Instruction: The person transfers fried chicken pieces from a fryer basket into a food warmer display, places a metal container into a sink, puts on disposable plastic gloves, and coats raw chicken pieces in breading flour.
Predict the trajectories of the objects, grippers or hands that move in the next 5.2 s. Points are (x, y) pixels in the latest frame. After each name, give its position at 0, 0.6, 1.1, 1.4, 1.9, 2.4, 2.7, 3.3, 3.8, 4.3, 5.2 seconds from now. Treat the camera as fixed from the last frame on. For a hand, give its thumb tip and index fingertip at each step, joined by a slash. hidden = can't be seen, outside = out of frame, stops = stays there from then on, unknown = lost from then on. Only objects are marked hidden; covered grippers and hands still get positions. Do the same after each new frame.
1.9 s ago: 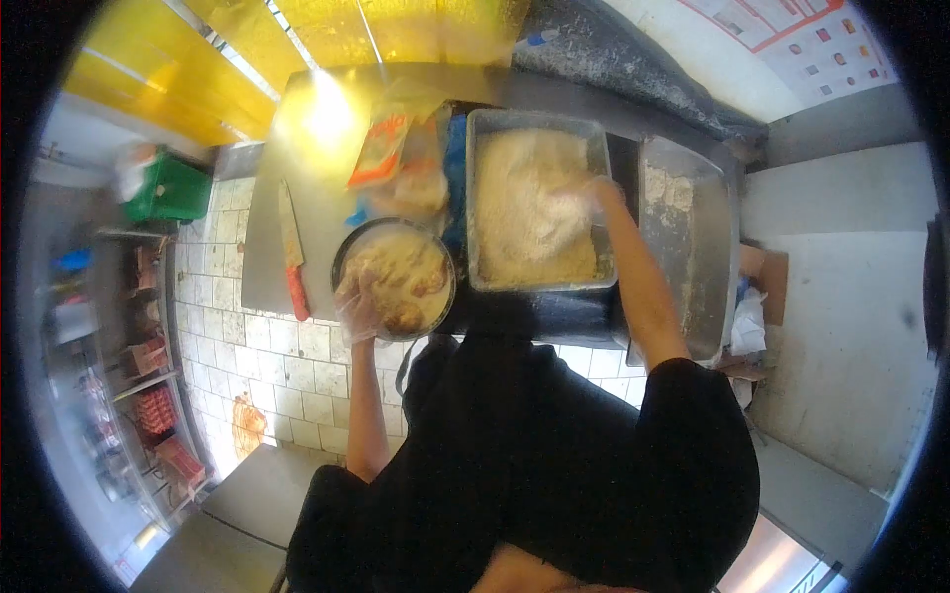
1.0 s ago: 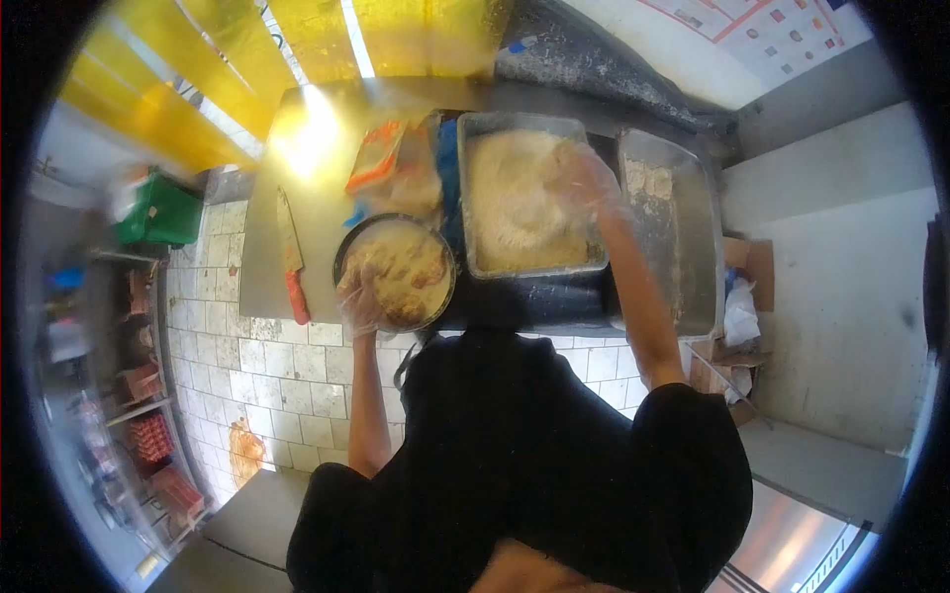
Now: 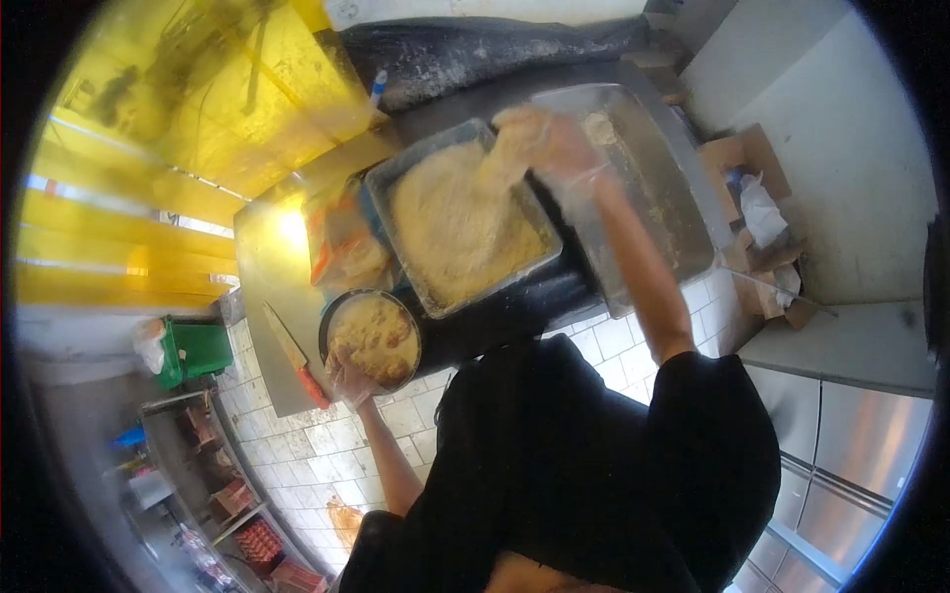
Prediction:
breaded chicken piece: (505, 154) (584, 142) (581, 153) stops
breaded chicken strip: hidden hidden hidden hidden (364, 334) (319, 353) (336, 342) (435, 245) stops
left hand: (339, 345)/(343, 344) (337, 353)/(326, 349) (392, 351)/(378, 334) (395, 344)/(382, 325) (374, 344)/(364, 338) (330, 352)/(326, 351) (348, 342)/(340, 342) (397, 277)/(396, 276) (367, 358)/(361, 345) stops
right hand: (511, 153)/(504, 128) (586, 133)/(589, 121) (576, 163)/(588, 144) (501, 226)/(513, 196) (490, 256)/(516, 203) (501, 262)/(515, 217) (511, 263)/(524, 217) (511, 255)/(526, 216) (475, 269)/(489, 225) (468, 244)/(468, 195) (447, 257)/(421, 233)

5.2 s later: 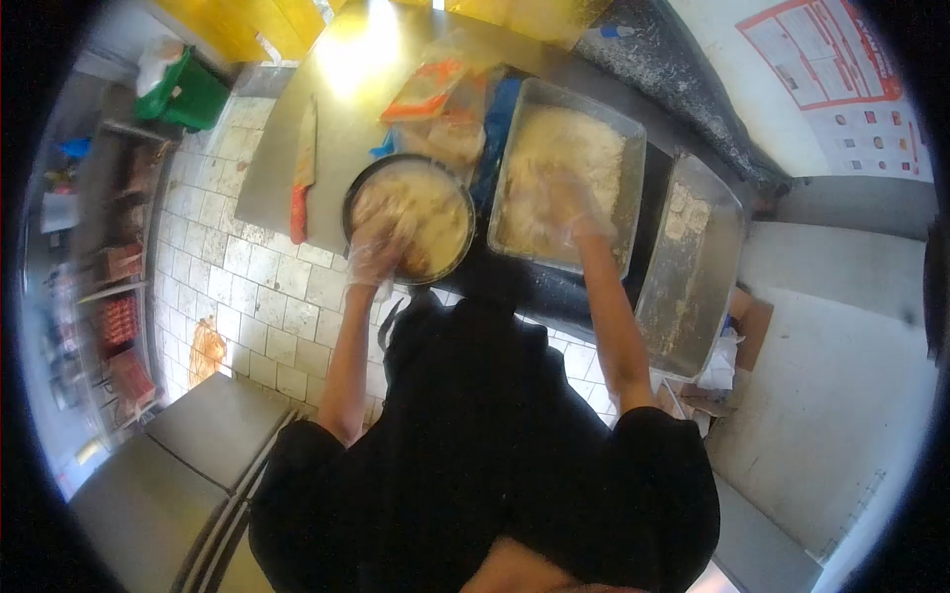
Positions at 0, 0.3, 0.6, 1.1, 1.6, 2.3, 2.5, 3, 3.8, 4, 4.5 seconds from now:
left hand: (410, 236)/(400, 221) (405, 231)/(398, 219) (410, 237)/(403, 218) (407, 240)/(399, 224) (404, 237)/(399, 222) (399, 239)/(388, 219) (397, 227)/(392, 208) (391, 233)/(388, 217) (395, 235)/(389, 216) stops
right hand: (543, 207)/(540, 169) (566, 217)/(565, 181) (581, 210)/(594, 176) (538, 162)/(541, 145) (558, 166)/(570, 134) (557, 171)/(582, 142) (559, 158)/(584, 131) (582, 200)/(596, 170) (554, 220)/(570, 197) (533, 232)/(550, 197) (577, 201)/(594, 188)

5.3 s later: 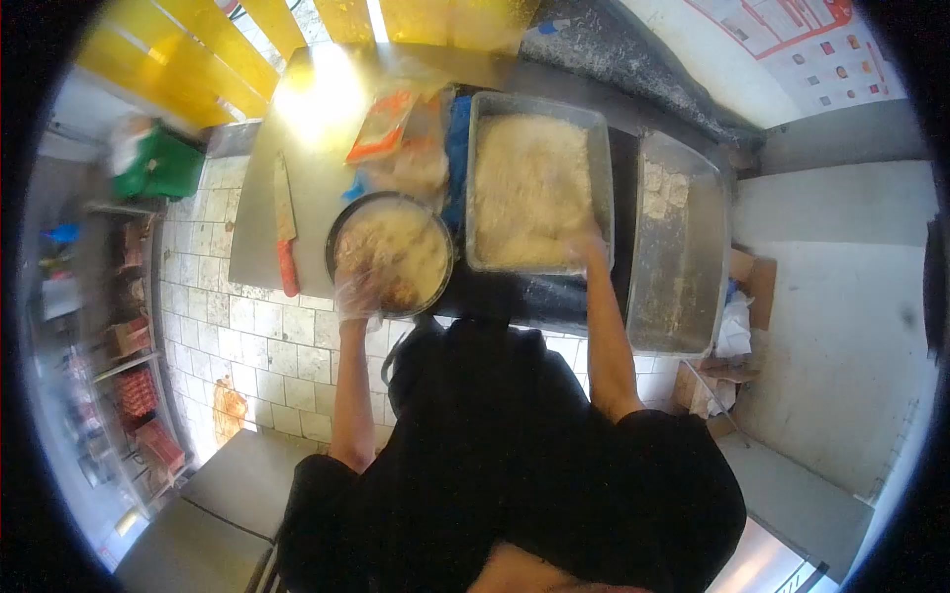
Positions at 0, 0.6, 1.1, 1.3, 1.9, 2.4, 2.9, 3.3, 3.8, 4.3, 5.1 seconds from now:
breaded chicken strip: hidden hidden hidden hidden (548, 168) (590, 155) (595, 153) (677, 205) (666, 205) stops
left hand: (383, 268)/(370, 249) (385, 267)/(372, 244) (375, 266)/(365, 249) (381, 262)/(370, 244) (381, 270)/(378, 249) (382, 269)/(381, 246) (374, 269)/(373, 247) (373, 263)/(368, 241) (365, 262)/(357, 252) (368, 264)/(359, 250) (373, 263)/(363, 245)
right hand: (549, 226)/(571, 194) (527, 172)/(547, 143) (509, 141)/(525, 108) (513, 142)/(526, 108) (548, 181)/(551, 158) (581, 163)/(583, 152) (586, 150)/(590, 144) (688, 196)/(692, 184) (688, 199)/(698, 196) (684, 218)/(689, 217) (583, 211)/(580, 203)

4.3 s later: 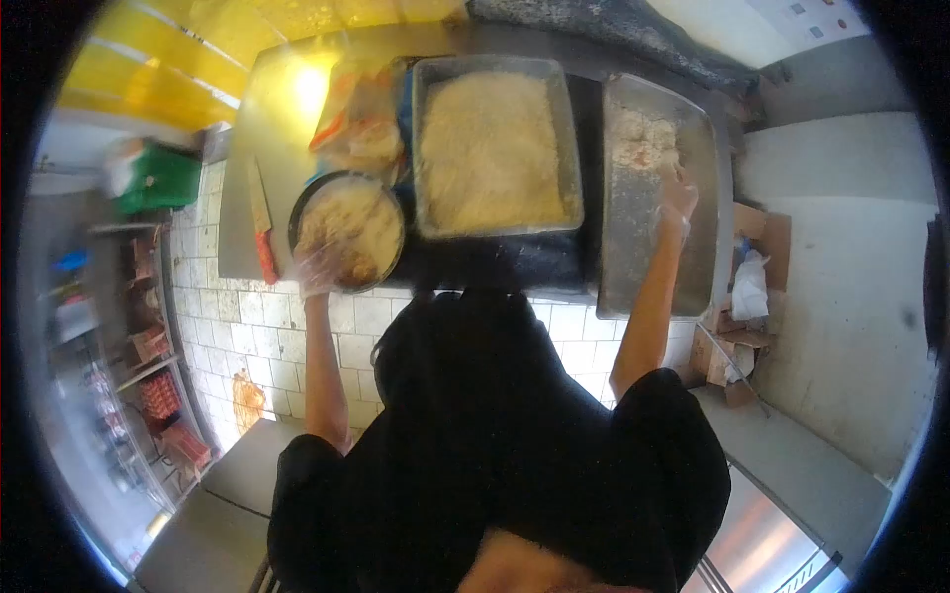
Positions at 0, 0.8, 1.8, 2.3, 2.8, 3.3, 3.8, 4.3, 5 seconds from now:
battered raw chicken piece: hidden hidden hidden hidden hidden hidden (335, 232) (302, 224) (282, 219)
left hand: (333, 245)/(325, 232) (335, 243)/(326, 227) (326, 240)/(317, 231) (332, 250)/(319, 239) (334, 237)/(325, 221) (343, 242)/(346, 226) (343, 233)/(339, 222) (323, 223)/(313, 207) (292, 225)/(290, 209)
right hand: (663, 163)/(671, 163) (533, 164)/(533, 157) (640, 125)/(651, 118) (627, 112)/(635, 112) (694, 156)/(687, 130) (463, 188)/(472, 161) (456, 209)/(461, 189) (489, 197)/(490, 183) (505, 196)/(503, 185)

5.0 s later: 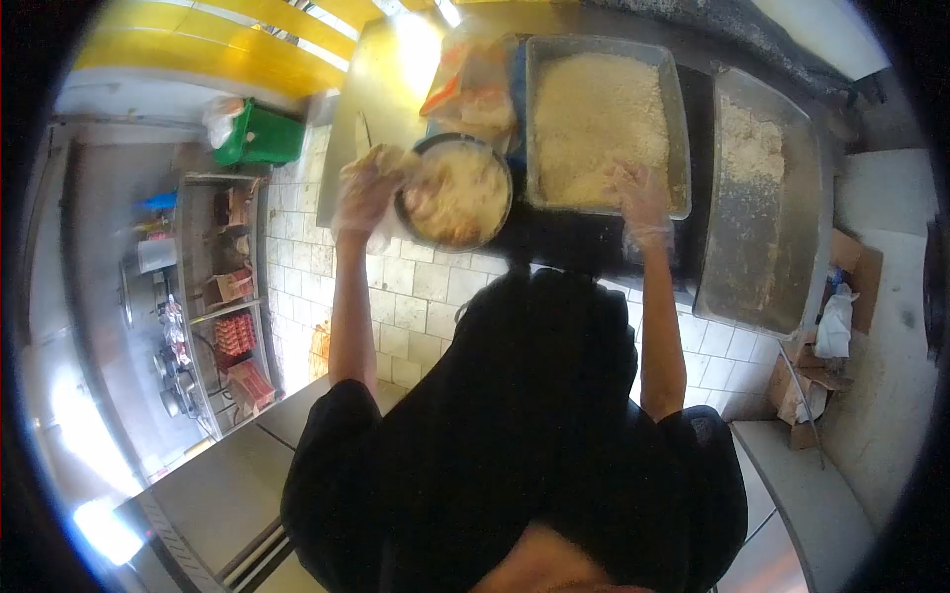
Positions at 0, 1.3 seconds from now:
battered raw chicken piece: (389, 168) (590, 130)
left hand: (399, 174)/(398, 160) (543, 134)/(540, 118)
right hand: (616, 174)/(614, 163) (668, 194)/(669, 185)

